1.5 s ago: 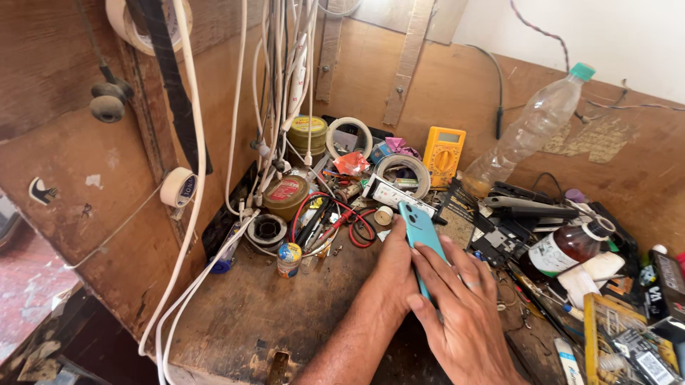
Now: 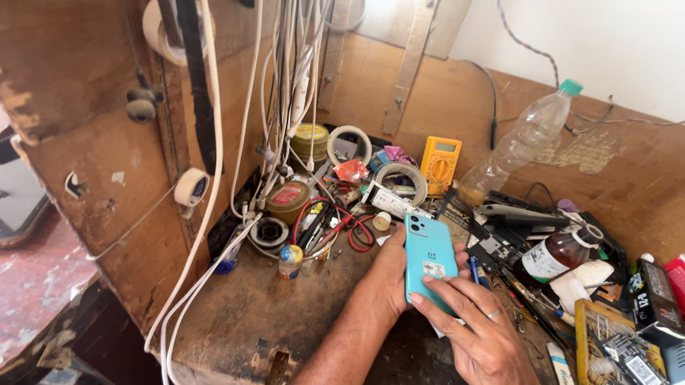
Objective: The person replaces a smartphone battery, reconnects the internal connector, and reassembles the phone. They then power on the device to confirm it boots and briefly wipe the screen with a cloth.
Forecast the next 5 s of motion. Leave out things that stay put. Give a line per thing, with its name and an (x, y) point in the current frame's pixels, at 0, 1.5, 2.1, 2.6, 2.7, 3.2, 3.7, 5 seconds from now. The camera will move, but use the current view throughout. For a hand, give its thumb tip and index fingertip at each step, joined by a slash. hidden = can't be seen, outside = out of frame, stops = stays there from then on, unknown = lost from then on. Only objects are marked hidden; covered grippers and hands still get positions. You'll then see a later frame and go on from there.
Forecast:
turquoise smartphone: (430, 265) (427, 255) (425, 258) (418, 256) (423, 258) (418, 270) (423, 273) (420, 251)
left hand: (404, 221)/(448, 234) (445, 247)/(448, 227) (445, 246)/(437, 233) (438, 236)/(433, 228) (440, 237)/(435, 227) (426, 224)/(425, 216) (424, 225)/(416, 216) (390, 212)/(432, 220)
right hand: (448, 322)/(425, 295) (461, 293)/(453, 295) (456, 273)/(452, 294) (450, 297)/(448, 294) (453, 303)/(451, 299) (446, 292)/(446, 300) (437, 219)/(440, 251) (428, 288)/(447, 257)

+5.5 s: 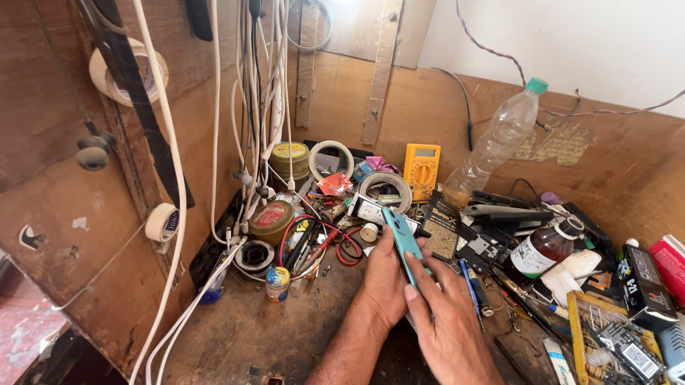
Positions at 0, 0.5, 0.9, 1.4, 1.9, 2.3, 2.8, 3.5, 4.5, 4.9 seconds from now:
turquoise smartphone: (408, 253) (405, 251) (411, 265) (412, 263) (415, 258) (429, 253) (419, 260) (421, 262) (425, 264) (426, 264)
left hand: (382, 226)/(413, 234) (384, 230)/(418, 233) (381, 228)/(411, 232) (382, 229)/(414, 231) (388, 223)/(412, 228) (390, 220)/(412, 222) (394, 230)/(399, 218) (404, 231)/(406, 218) (387, 233)/(402, 228) (392, 233)/(406, 228)
right hand: (411, 290)/(413, 256) (404, 275)/(402, 244) (412, 304)/(409, 272) (422, 332)/(417, 306) (426, 322)/(445, 280) (466, 291)/(467, 276) (464, 254)/(447, 251) (445, 243)/(438, 246) (471, 268)/(450, 265) (473, 271)/(453, 266)

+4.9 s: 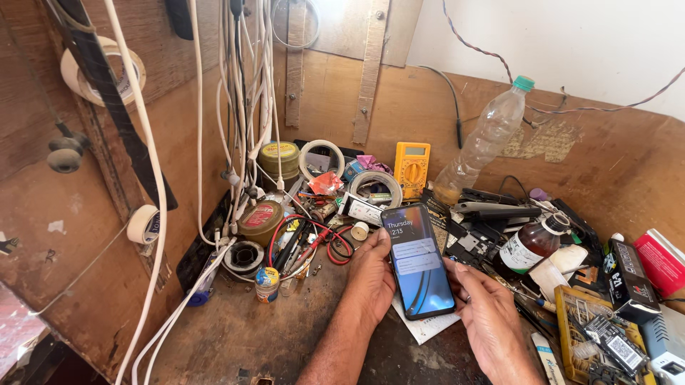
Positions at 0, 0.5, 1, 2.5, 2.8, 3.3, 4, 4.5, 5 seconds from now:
left hand: (383, 231)/(397, 226) (384, 228)/(400, 223) (386, 227)/(403, 224) (388, 226)/(407, 228) (408, 235)/(409, 226) (408, 235)/(407, 220) (354, 221)/(414, 223) (355, 217)/(422, 219) (361, 215)/(429, 215)
right hand: (463, 268)/(443, 263) (443, 295)/(439, 271) (470, 258)/(440, 270) (482, 270)/(459, 253) (465, 293)/(457, 253) (464, 290)/(451, 257) (467, 273)/(451, 258) (472, 272)/(449, 260) (469, 271)/(444, 259)

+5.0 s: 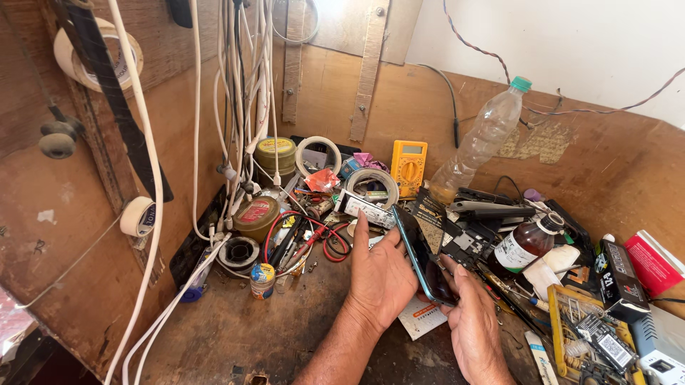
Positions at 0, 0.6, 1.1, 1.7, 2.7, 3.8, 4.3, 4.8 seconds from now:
left hand: (358, 212)/(425, 213) (376, 218)/(426, 210) (379, 220)/(427, 211) (379, 222)/(423, 211) (384, 226)/(418, 213) (373, 225)/(411, 218) (368, 226)/(406, 220) (359, 223)/(406, 221)
right hand: (464, 270)/(439, 258) (440, 269)/(439, 264) (433, 270)/(441, 265) (433, 266)/(437, 264) (434, 266)/(439, 264) (468, 271)/(445, 253) (458, 275)/(450, 256) (397, 281)/(469, 241)

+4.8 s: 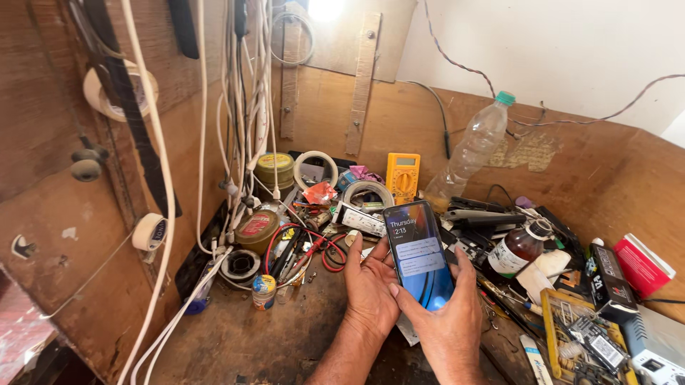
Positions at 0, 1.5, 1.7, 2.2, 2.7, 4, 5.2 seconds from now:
turquoise smartphone: (420, 257) (406, 263) (407, 263) (409, 262) (409, 261) (413, 266) (477, 275)
flat white battery package: (409, 329) (409, 329) (409, 329) (409, 329) (409, 329) (409, 329) (406, 297)
left hand: (356, 234)/(401, 231) (368, 240)/(380, 236) (371, 239)/(383, 235) (372, 239)/(384, 233) (372, 237)/(386, 233) (380, 238)/(393, 233) (392, 300)/(401, 273)
right hand: (394, 289)/(462, 249) (448, 288)/(438, 274) (440, 288)/(436, 275) (463, 288)/(446, 277) (454, 296)/(442, 281) (469, 278)/(440, 284) (462, 287)/(481, 273)

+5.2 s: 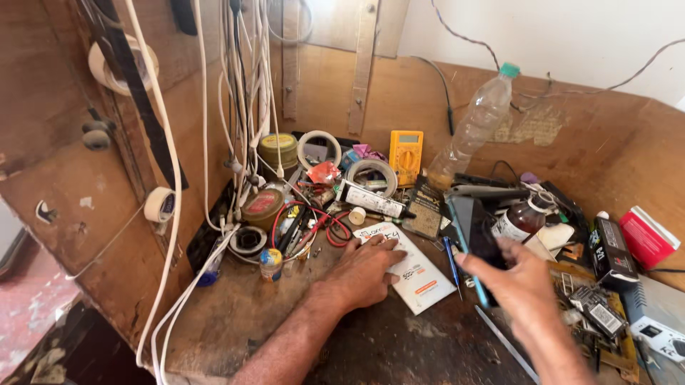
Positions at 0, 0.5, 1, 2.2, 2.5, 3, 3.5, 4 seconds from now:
turquoise smartphone: (478, 248) (448, 249) (395, 265) (385, 256) stops
flat white battery package: (408, 268) (399, 280) stops
white bottle cap: (356, 216) (356, 216) (356, 216) (448, 214) (535, 195) (548, 199) (547, 206) (547, 205)
left hand: (395, 273)/(404, 248) (392, 294)/(387, 284) (352, 259)/(353, 248) (441, 201)/(445, 205) (501, 202)/(488, 189) (544, 238)/(532, 210) (543, 244)/(532, 220) (543, 242)/(529, 215)
right hand: (464, 260)/(483, 247) (438, 276)/(454, 242) (394, 297)/(400, 249) (449, 228)/(452, 195) (528, 207)/(528, 186) (546, 206)/(539, 186) (533, 202)/(541, 188) (529, 200)/(547, 196)

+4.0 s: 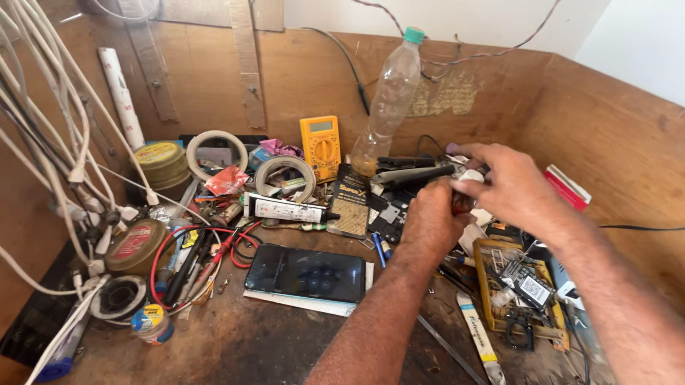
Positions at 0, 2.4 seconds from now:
left hand: (472, 219)/(456, 192) (475, 268)/(472, 252)

